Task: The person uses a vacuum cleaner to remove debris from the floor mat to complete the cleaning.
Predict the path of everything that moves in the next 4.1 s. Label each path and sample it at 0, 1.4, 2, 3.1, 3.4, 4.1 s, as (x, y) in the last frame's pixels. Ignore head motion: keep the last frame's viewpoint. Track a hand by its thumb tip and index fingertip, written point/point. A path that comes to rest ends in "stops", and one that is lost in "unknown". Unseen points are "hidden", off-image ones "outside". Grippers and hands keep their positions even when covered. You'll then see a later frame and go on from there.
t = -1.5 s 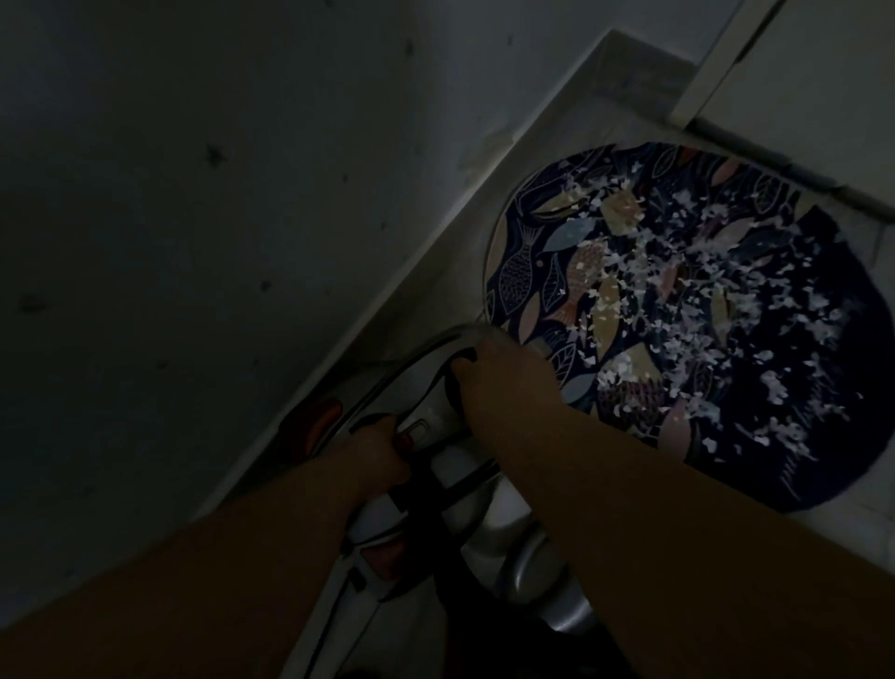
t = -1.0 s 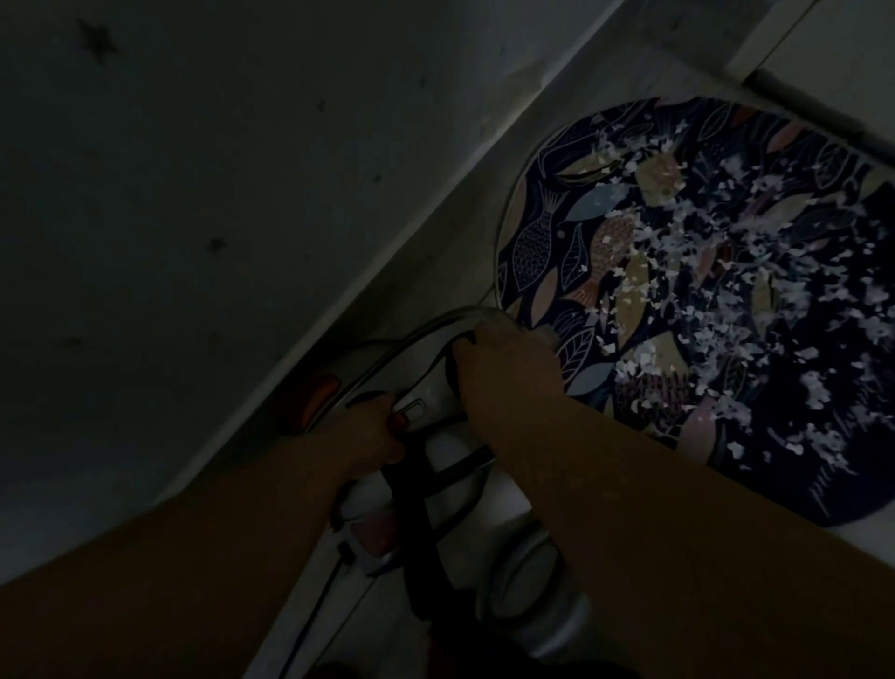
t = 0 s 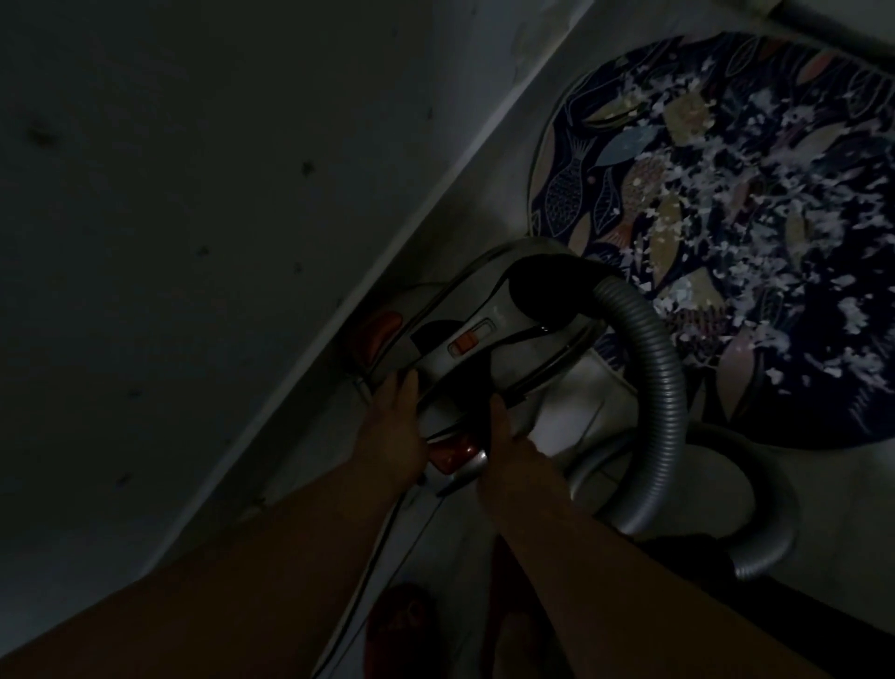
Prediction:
vacuum hose with black nozzle head: (755, 605) (593, 255) (568, 269) (565, 273) (685, 106) hidden
right hand: (487, 453)/(508, 378) (508, 234)/(511, 209) (466, 240)/(468, 229) (451, 282)/(462, 271) (589, 49)/outside unknown

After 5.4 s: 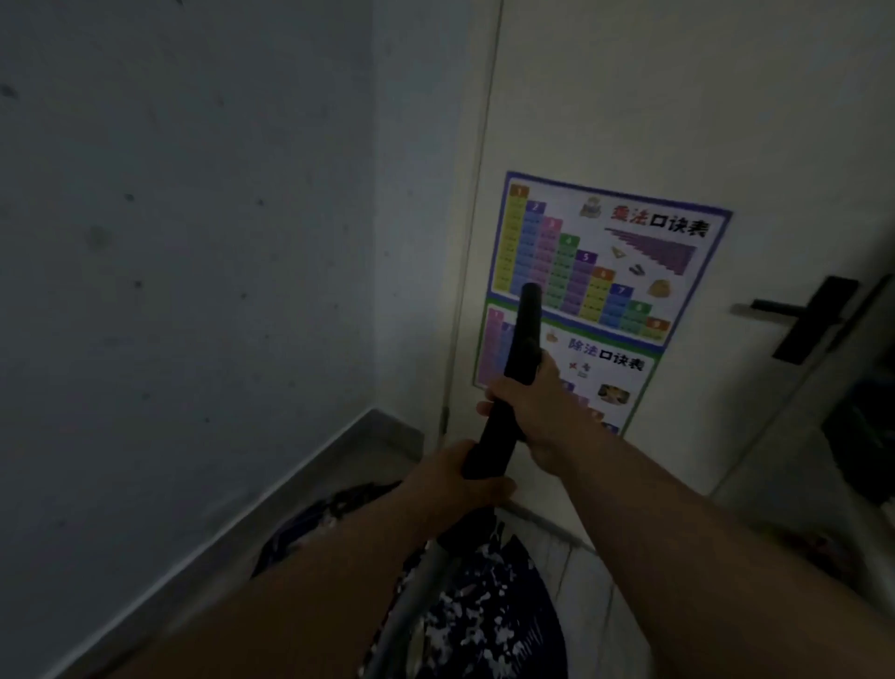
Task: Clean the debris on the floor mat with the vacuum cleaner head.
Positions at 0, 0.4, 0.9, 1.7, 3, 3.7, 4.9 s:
vacuum hose with black nozzle head: (501, 427) (532, 447) (524, 559) outside outside outside outside
left hand: (519, 484)/(501, 469) (553, 493)/(536, 477) (581, 596)/(559, 593) outside outside outside outside
right hand: (484, 384)/(515, 347) (514, 394)/(533, 359) (493, 501)/(506, 444) outside/(526, 640) outside outside outside

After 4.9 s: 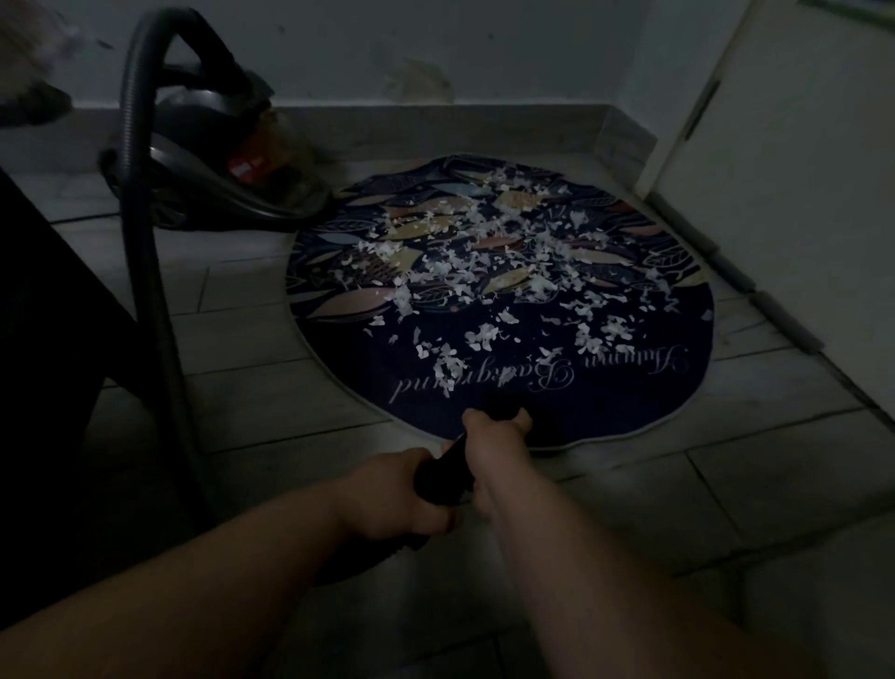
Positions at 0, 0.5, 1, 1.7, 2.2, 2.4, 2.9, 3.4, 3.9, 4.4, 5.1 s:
vacuum hose with black nozzle head: (459, 462) (444, 472) (427, 459) (550, 462) (542, 448) (525, 449) (462, 443) (439, 437) (451, 424) (439, 419) (471, 424)
left hand: (460, 515)/(445, 485) (450, 528)/(427, 494) (441, 514)/(410, 490) (544, 528)/(521, 483) (549, 505)/(523, 465) (532, 504)/(506, 466) (469, 501)/(442, 469) (443, 494)/(419, 463) (452, 467)/(428, 444) (441, 462)/(421, 442) (479, 464)/(462, 440)
right hand: (467, 418)/(509, 410) (444, 431)/(497, 405) (425, 425)/(470, 392) (554, 420)/(596, 408) (547, 409)/(592, 397) (531, 411)/(577, 394) (466, 403)/(512, 385) (442, 398)/(483, 378) (455, 385)/(494, 366) (448, 380)/(489, 365) (465, 395)/(513, 373)

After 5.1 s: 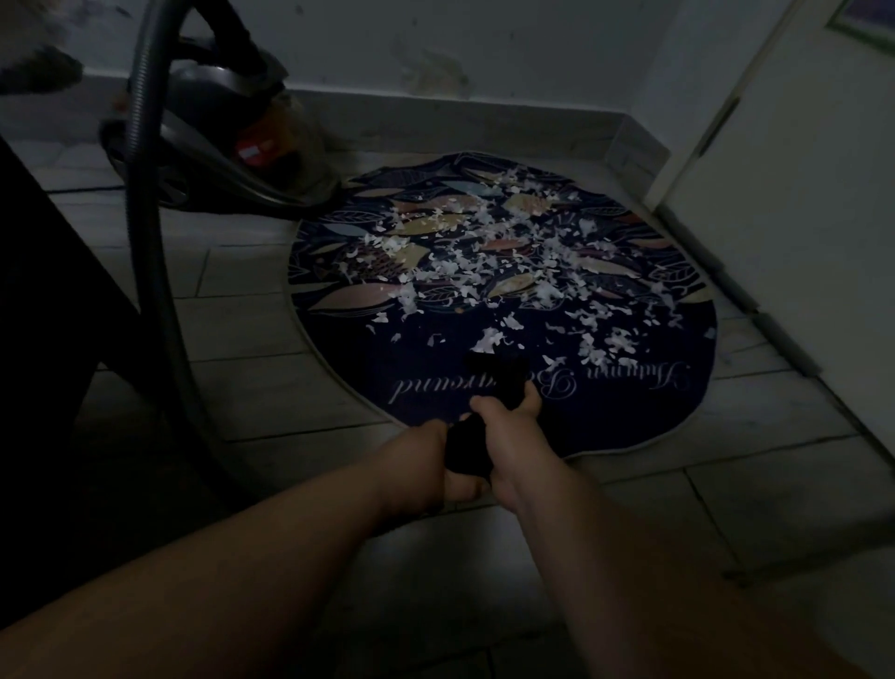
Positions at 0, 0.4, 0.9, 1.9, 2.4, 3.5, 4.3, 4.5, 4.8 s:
vacuum hose with black nozzle head: (475, 434) (546, 438) (612, 452) (674, 448) (624, 442) (502, 419) (563, 419) (556, 415) (516, 406)
left hand: (484, 477)/(467, 451) (553, 492)/(518, 461) (631, 498)/(600, 469) (689, 492)/(644, 456) (640, 494)/(597, 456) (514, 480)/(477, 445) (575, 467)/(541, 438) (564, 463)/(532, 435) (525, 455)/(493, 428)
right hand: (471, 404)/(519, 382) (542, 409)/(587, 389) (614, 422)/(658, 406) (675, 412)/(715, 404) (625, 408)/(663, 390) (504, 389)/(538, 369) (569, 385)/(603, 373) (562, 382)/(597, 369) (522, 374)/(557, 359)

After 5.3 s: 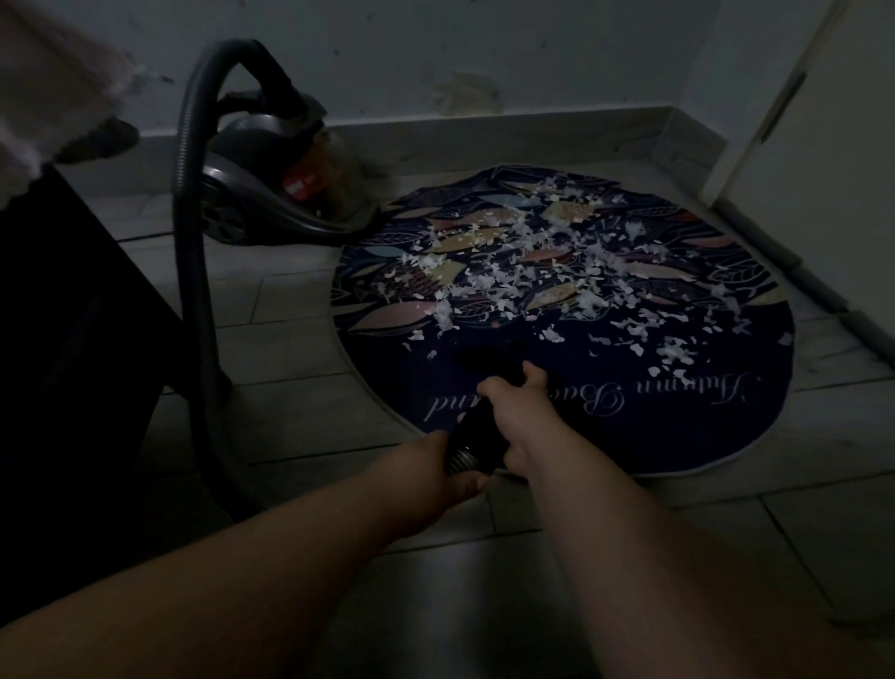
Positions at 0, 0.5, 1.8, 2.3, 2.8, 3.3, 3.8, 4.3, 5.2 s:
vacuum hose with black nozzle head: (482, 420) (430, 410) (529, 315) (578, 377) (544, 365) (542, 356) (537, 351) (501, 354) (445, 367)
left hand: (488, 474)/(461, 445) (430, 461)/(413, 439) (515, 344)/(497, 329) (571, 414)/(550, 389) (538, 399)/(515, 383) (547, 388)/(518, 375) (553, 384)/(518, 376) (514, 392)/(488, 381) (461, 406)/(438, 394)
right hand: (477, 385)/(520, 362) (418, 380)/(464, 351) (529, 297)/(586, 282) (580, 353)/(631, 335) (543, 341)/(591, 317) (538, 332)/(578, 305) (530, 327)/(561, 293) (495, 328)/(529, 295) (434, 342)/(462, 305)

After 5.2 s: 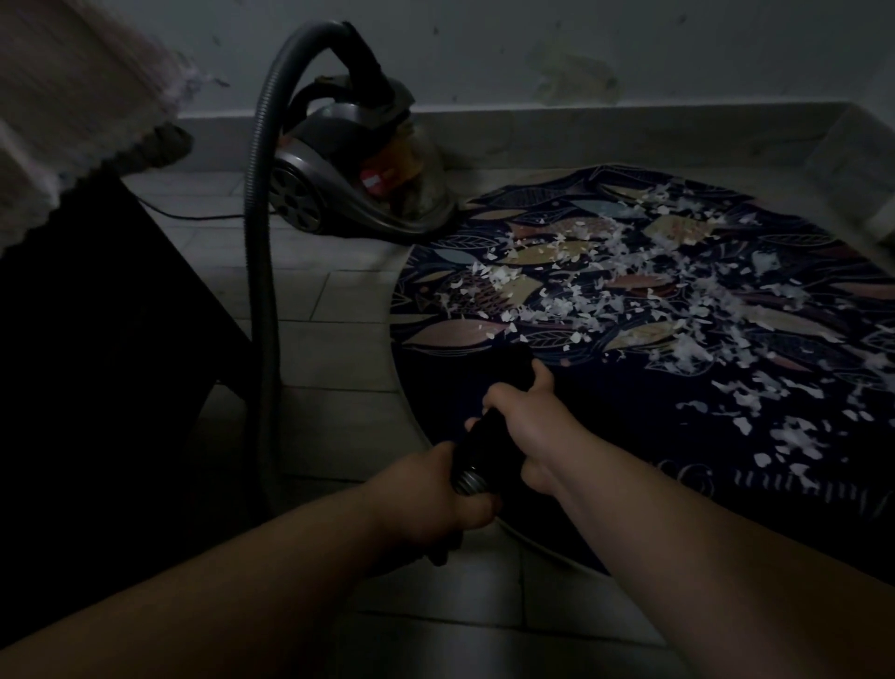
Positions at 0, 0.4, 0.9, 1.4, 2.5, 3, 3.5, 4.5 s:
vacuum hose with black nozzle head: (491, 437) (521, 431) (607, 418) (607, 405) (518, 404) (568, 419) (523, 404) (663, 439)
left hand: (501, 501)/(477, 471) (527, 495)/(507, 466) (616, 473)/(581, 437) (620, 456)/(574, 427) (527, 463)/(487, 431) (571, 475)/(533, 446) (531, 473)/(494, 431) (654, 504)/(628, 459)
right hand: (483, 402)/(526, 355) (519, 399)/(564, 356) (611, 384)/(658, 356) (603, 372)/(642, 340) (511, 374)/(546, 339) (572, 386)/(617, 353) (519, 372)/(556, 334) (671, 401)/(724, 376)

